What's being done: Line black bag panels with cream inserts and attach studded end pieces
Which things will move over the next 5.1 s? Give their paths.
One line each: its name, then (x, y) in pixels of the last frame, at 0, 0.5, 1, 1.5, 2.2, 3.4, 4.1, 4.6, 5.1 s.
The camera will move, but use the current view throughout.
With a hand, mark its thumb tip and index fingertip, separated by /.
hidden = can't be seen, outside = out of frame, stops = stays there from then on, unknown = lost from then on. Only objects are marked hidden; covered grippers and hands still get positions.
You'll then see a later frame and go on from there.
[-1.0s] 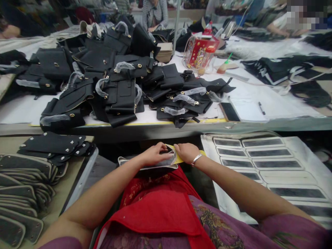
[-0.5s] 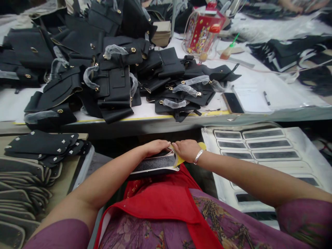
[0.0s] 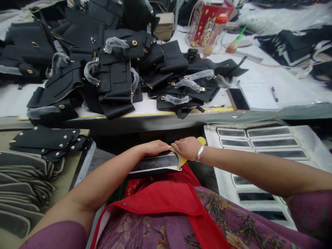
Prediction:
yellow plastic scraper: (183, 157) (181, 156) (171, 147) (203, 152) (182, 167) (191, 153) (167, 158) (135, 142) (115, 139)
black handbag with glued base: (155, 164) (153, 163) (147, 162) (146, 161) (144, 165) (145, 163) (144, 160) stops
left hand: (172, 147)/(169, 154) (168, 148)/(165, 155) (157, 150)/(159, 149) (173, 174)/(169, 148) (171, 164)/(176, 145) (174, 165)/(170, 139) (171, 164)/(170, 153) (102, 158)/(121, 152) (99, 162)/(122, 154)
right hand: (172, 145)/(178, 148) (168, 145)/(174, 147) (153, 146)/(161, 146) (191, 143)/(196, 143) (179, 156)/(183, 158) (173, 143)/(177, 146) (166, 140)/(163, 156) (120, 143)/(130, 141) (103, 157)/(115, 150)

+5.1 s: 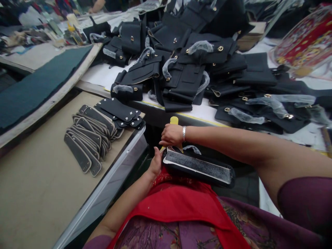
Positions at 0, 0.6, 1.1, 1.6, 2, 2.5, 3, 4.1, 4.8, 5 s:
yellow plastic scraper: (173, 133) (175, 132) (173, 133) (177, 136) (184, 140) (189, 147) (194, 147) (192, 134) (199, 152) (199, 151)
black handbag with glued base: (198, 167) (199, 163) (200, 166) (200, 168) (200, 168) (201, 168) (202, 168) (199, 163) (187, 162) (185, 162)
right hand: (160, 145)/(167, 142) (159, 137)/(166, 138) (161, 144)/(166, 143) (162, 145)/(168, 145) (166, 143)/(172, 146) (170, 144)/(176, 149) (173, 146)/(180, 150) (171, 142)/(179, 141) (176, 146)/(183, 152) (174, 146)/(182, 152)

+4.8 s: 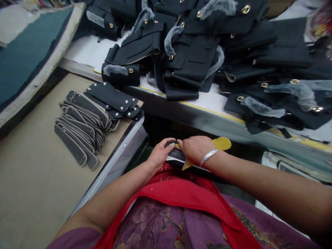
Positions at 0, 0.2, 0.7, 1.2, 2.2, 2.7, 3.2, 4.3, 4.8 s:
yellow plastic scraper: (205, 149) (205, 149) (204, 155) (199, 157) (188, 167) (213, 196) (178, 174) (166, 164) (160, 166)
black handbag with glued base: (189, 160) (187, 161) (182, 164) (184, 164) (201, 170) (202, 178) (204, 174) (206, 156) (204, 160)
left hand: (176, 145)/(176, 140) (175, 144)/(176, 140) (175, 147)/(175, 140) (169, 136)/(174, 141) (174, 142)/(176, 143) (161, 144)/(172, 147) (157, 137)/(174, 140) (168, 135)/(174, 137) (179, 141)/(178, 133)
right hand: (178, 143)/(185, 148) (176, 142)/(185, 149) (177, 146)/(186, 153) (181, 143)/(190, 149) (182, 152)/(188, 157) (207, 192)/(200, 185) (177, 170)/(176, 176) (169, 159)/(166, 161) (170, 160)/(164, 162)

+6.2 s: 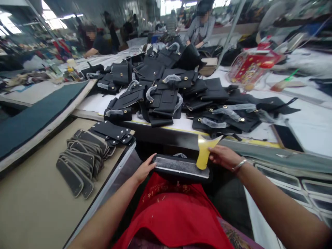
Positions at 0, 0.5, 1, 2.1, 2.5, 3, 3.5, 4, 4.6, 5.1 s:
yellow plastic scraper: (204, 151) (183, 131) (183, 127) stops
black studded base panel: (70, 178) (70, 178) (70, 178) (70, 178) (70, 178) (63, 175) outside (164, 182) (176, 168) (175, 170)
left hand: (155, 163)/(156, 155) (157, 164)/(157, 155) (158, 173)/(164, 154) (155, 172)/(167, 153) (127, 171)/(120, 153) (59, 189)/(59, 187) (24, 217)/(26, 211) (145, 174)/(148, 175) (158, 160)/(153, 164) (160, 161)/(154, 159)
right hand: (206, 151)/(206, 151) (183, 128)/(185, 129) (189, 145)/(190, 139) unknown

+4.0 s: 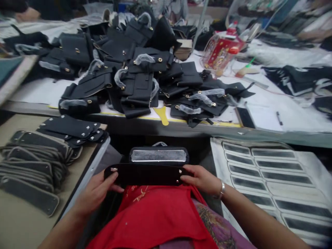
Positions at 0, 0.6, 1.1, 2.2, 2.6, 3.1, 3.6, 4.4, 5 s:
black studded base panel: (145, 174) (159, 157) (159, 158) (161, 158) (165, 157) (163, 157) (163, 157) (162, 158) (156, 156)
left hand: (120, 173)/(126, 171) (138, 153)/(132, 158) (139, 154)/(133, 152) (187, 167)/(188, 151) (185, 166)/(182, 146) (135, 152)/(131, 158) (134, 153)/(130, 159) (135, 155)/(129, 155) (149, 167)/(150, 146)
right hand: (180, 178)/(180, 180) (188, 155)/(191, 161) (187, 155)/(192, 161) (189, 156)/(194, 162) (187, 155)/(194, 161) (182, 154)/(192, 161) (182, 154)/(191, 161) (183, 155)/(192, 159) (162, 167)/(160, 146)

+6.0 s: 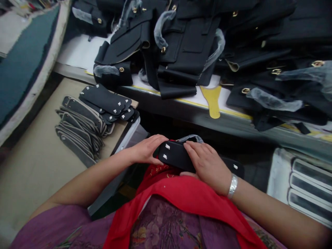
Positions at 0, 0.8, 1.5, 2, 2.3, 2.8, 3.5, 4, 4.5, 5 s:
black studded base panel: (199, 160) (198, 163) (200, 165) (196, 163) (198, 164) (198, 169) (195, 162) (194, 164) (198, 163) (199, 163)
left hand: (163, 164)/(170, 142) (163, 154)/(167, 143) (167, 150)/(167, 144) (224, 194)/(234, 161) (231, 190)/(238, 163) (234, 197)/(238, 167) (172, 155)/(173, 145) (169, 152)/(170, 146) (167, 166)/(164, 141) (165, 152)/(160, 156)
right hand: (181, 171)/(184, 146) (167, 165)/(171, 147) (165, 168)/(170, 147) (249, 177)/(250, 182) (245, 177)/(247, 186) (240, 179)/(250, 189) (196, 168)/(200, 150) (186, 155)/(192, 152) (174, 159)/(180, 146) (171, 159)/(177, 146)

